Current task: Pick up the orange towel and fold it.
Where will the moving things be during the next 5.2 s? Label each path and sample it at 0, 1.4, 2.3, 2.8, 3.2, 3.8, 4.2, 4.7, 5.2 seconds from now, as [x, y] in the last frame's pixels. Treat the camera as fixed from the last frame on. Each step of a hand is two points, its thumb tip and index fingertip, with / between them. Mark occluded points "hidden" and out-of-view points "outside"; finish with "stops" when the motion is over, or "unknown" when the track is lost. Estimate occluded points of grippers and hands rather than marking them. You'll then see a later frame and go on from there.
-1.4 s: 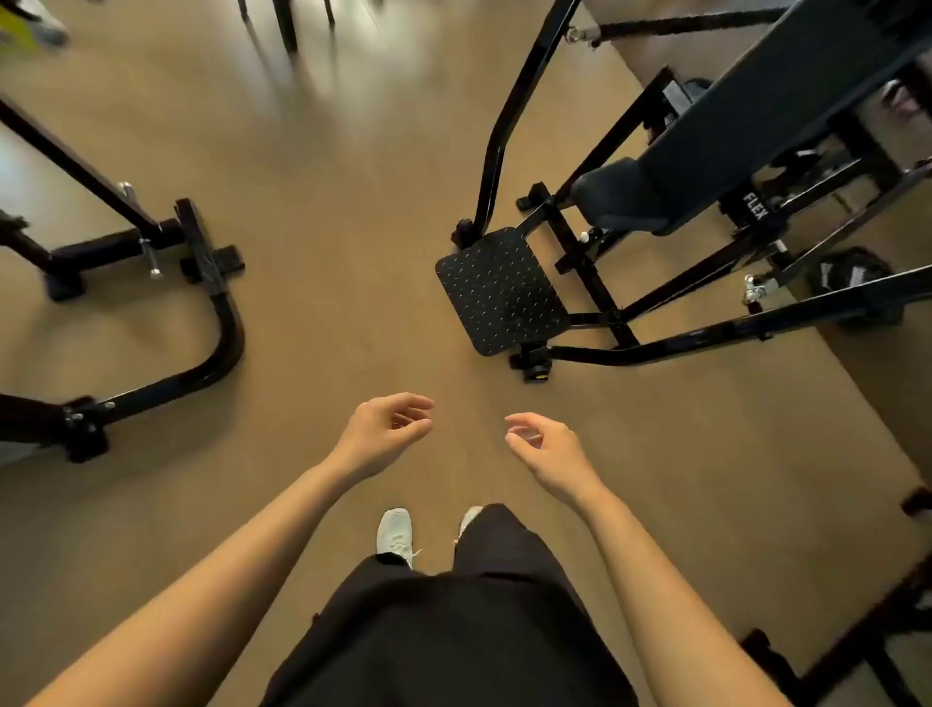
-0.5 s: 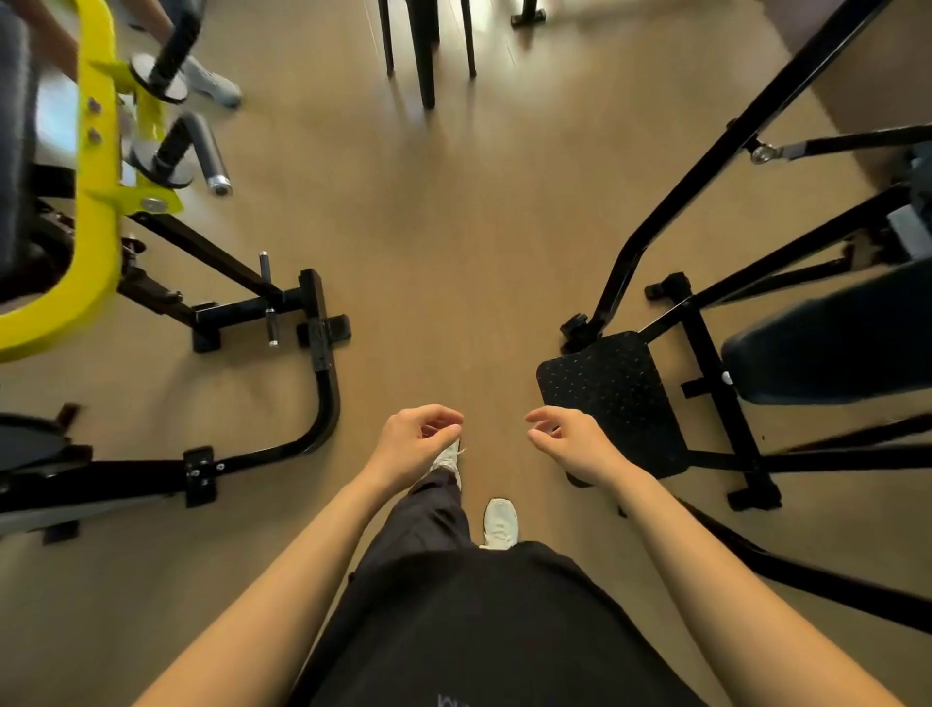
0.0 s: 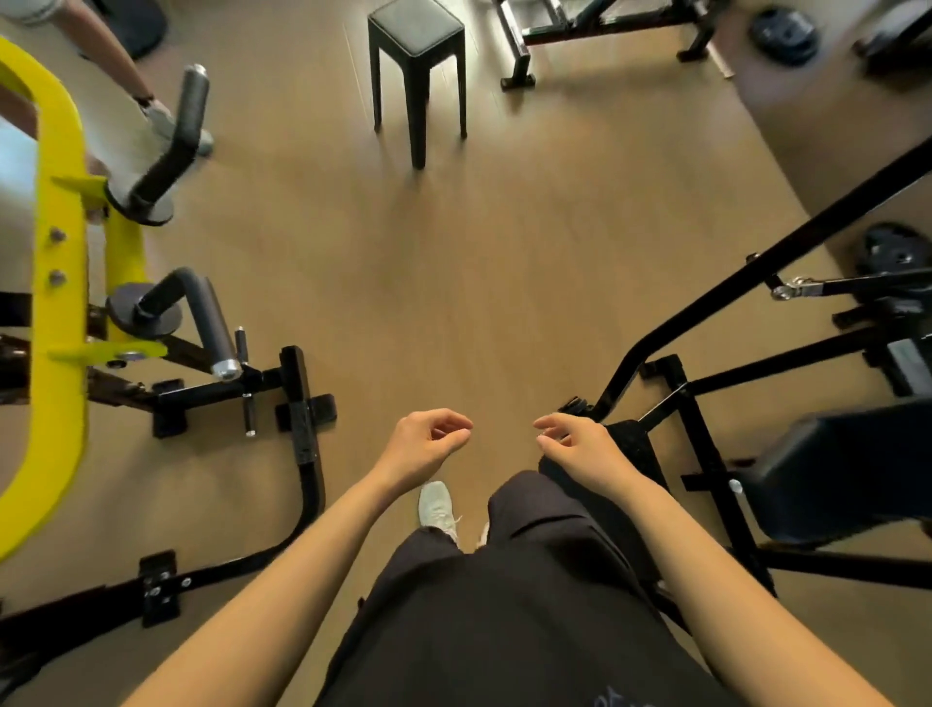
left hand: [467, 433]/[471, 430] outside outside outside outside outside outside outside outside
right hand: [537, 437]/[533, 426] outside outside outside outside outside outside outside outside

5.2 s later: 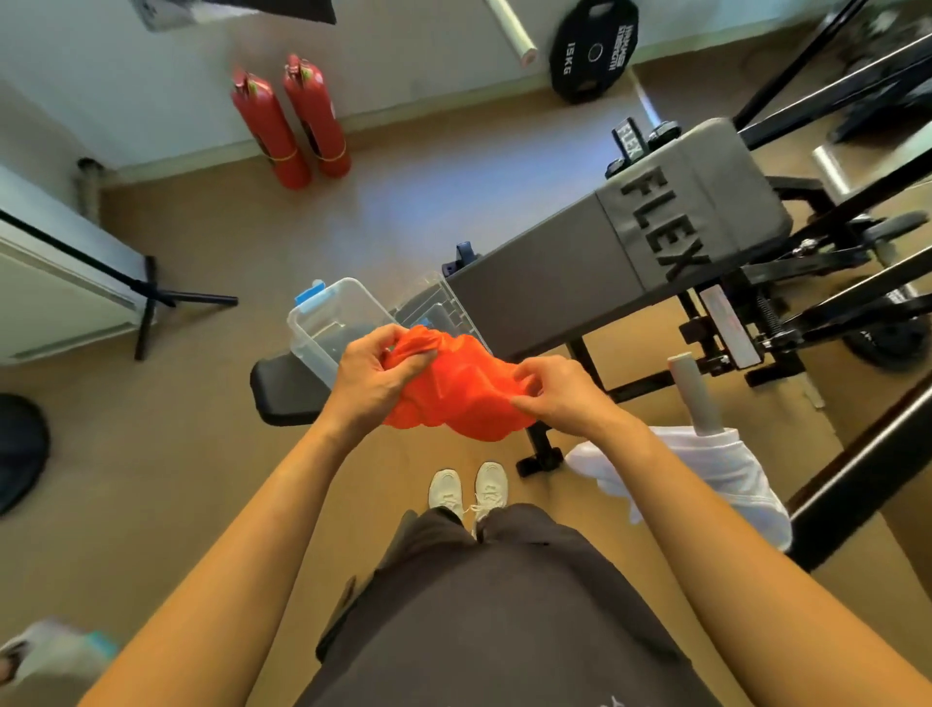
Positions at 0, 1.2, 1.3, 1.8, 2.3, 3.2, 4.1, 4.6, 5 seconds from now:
orange towel: [459, 388] [333, 420] [323, 422] [342, 462] [422, 457] [407, 474] [463, 414] [469, 404] [444, 420]
left hand: [433, 341]/[428, 340] [175, 385]/[173, 383] [171, 390]/[170, 383] [212, 496]/[222, 480] [376, 480]/[379, 473] [394, 485]/[392, 481] [398, 498]/[400, 494] [380, 458]/[380, 459] [352, 449]/[351, 452]
right hand: [508, 400]/[510, 381] [348, 425]/[350, 420] [336, 446]/[331, 437] [328, 446]/[325, 442] [372, 482]/[381, 472] [389, 498]/[397, 481] [480, 417]/[477, 424] [525, 392]/[521, 398] [522, 413]/[520, 416]

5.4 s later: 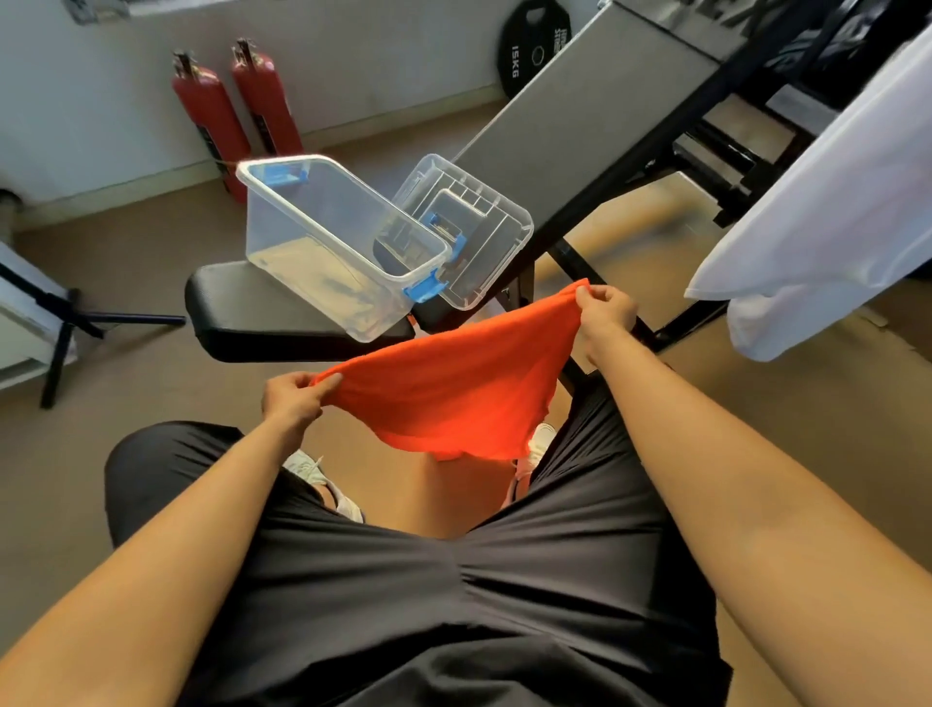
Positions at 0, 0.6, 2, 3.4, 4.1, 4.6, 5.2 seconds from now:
orange towel: [459, 386] [447, 423] [460, 399] [442, 416] [439, 406] [443, 391] [496, 318]
left hand: [338, 379]/[331, 384] [443, 399]/[436, 389] [391, 376]/[388, 372] [423, 371]/[456, 365] [420, 356]/[419, 347] [427, 378]/[421, 352] [466, 408]/[469, 405]
right hand: [584, 288]/[581, 290] [467, 380]/[469, 372] [531, 320]/[525, 319] [445, 375]/[456, 355] [470, 383]/[448, 342] [492, 347]/[448, 340] [562, 264]/[524, 224]

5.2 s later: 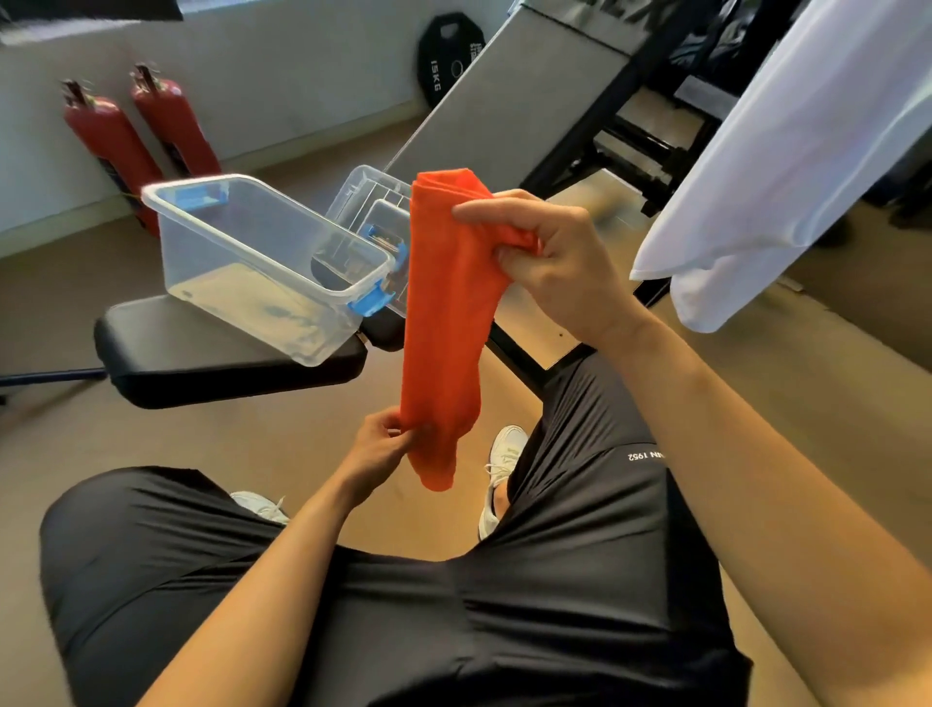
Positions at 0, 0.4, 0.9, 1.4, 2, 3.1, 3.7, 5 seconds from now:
orange towel: [449, 321] [435, 379] [381, 460] [403, 447] [406, 451] [464, 405] [466, 389] [418, 410]
left hand: [430, 420]/[434, 416] [380, 417]/[377, 408] [369, 417]/[366, 401] [379, 426]/[378, 410] [389, 427]/[383, 412] [413, 459]/[420, 436] [449, 445]/[436, 444] [381, 423]/[383, 432]
right hand: [509, 254]/[464, 216] [545, 283]/[526, 255] [431, 416]/[428, 393] [409, 426]/[411, 384] [429, 425]/[427, 409] [464, 337]/[453, 320] [472, 315]/[466, 301] [469, 344]/[472, 341]

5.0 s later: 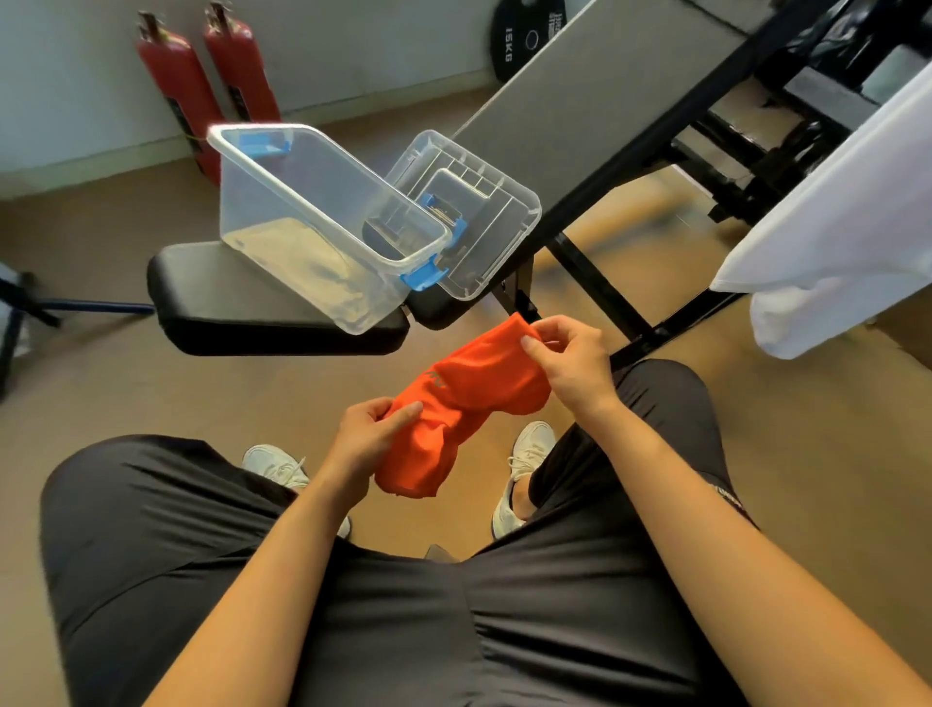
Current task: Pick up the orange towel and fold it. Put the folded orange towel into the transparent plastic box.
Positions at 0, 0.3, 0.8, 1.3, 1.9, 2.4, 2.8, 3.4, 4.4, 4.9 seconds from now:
orange towel: [459, 396] [423, 421] [415, 415] [444, 444] [426, 446] [463, 442] [465, 437] [442, 453] [429, 234] [370, 197]
transparent plastic box with blue latches: [323, 226] [323, 226] [323, 226] [323, 226] [323, 226] [323, 226] [323, 226] [323, 226] [323, 226] [345, 222]
left hand: [419, 404]/[419, 413] [409, 394]/[416, 388] [410, 405]/[403, 384] [433, 407]/[426, 373] [416, 390]/[418, 384] [458, 445]/[449, 419] [451, 437]/[449, 407] [448, 432]/[420, 381] [325, 186]/[287, 169] [291, 221]/[246, 200]
right hand: [523, 335]/[526, 333] [433, 420]/[432, 402] [439, 435]/[438, 416] [460, 414]/[459, 387] [453, 413]/[460, 386] [473, 392]/[476, 365] [489, 382]/[502, 361] [421, 457]/[432, 390] [419, 237]/[429, 175] [358, 201]/[346, 137]

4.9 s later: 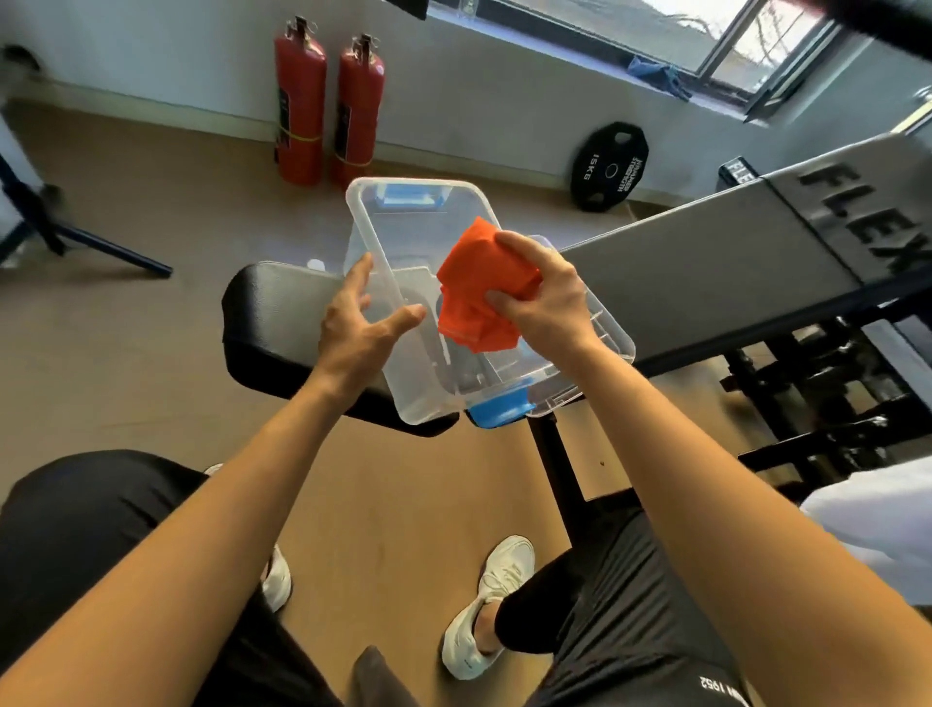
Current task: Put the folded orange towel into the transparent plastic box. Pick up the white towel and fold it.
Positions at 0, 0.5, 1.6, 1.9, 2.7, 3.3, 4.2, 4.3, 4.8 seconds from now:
orange towel: [481, 287] [430, 297] [418, 307] stops
white towel: [881, 525] [881, 525] [881, 525] [881, 525] [881, 525] [881, 525] outside outside [801, 542]
transparent plastic box with blue latches: [444, 299] [462, 308] [451, 307] [448, 312] [471, 339] [480, 348] stops
left hand: [425, 304]/[373, 254] [396, 323]/[367, 268] [399, 325]/[378, 293] [412, 314]/[387, 286] [480, 314]/[430, 266] [825, 517]/[812, 488] [737, 493]/[691, 499] [698, 487]/[651, 490] [505, 482]/[487, 488]
right hand: [488, 301]/[500, 238] [417, 291]/[393, 251] [463, 280]/[471, 241] [573, 318]/[584, 302] [602, 374]/[632, 348] [892, 560]/[926, 570] outside/[929, 603] [885, 606]/[860, 613] [610, 600]/[630, 659]

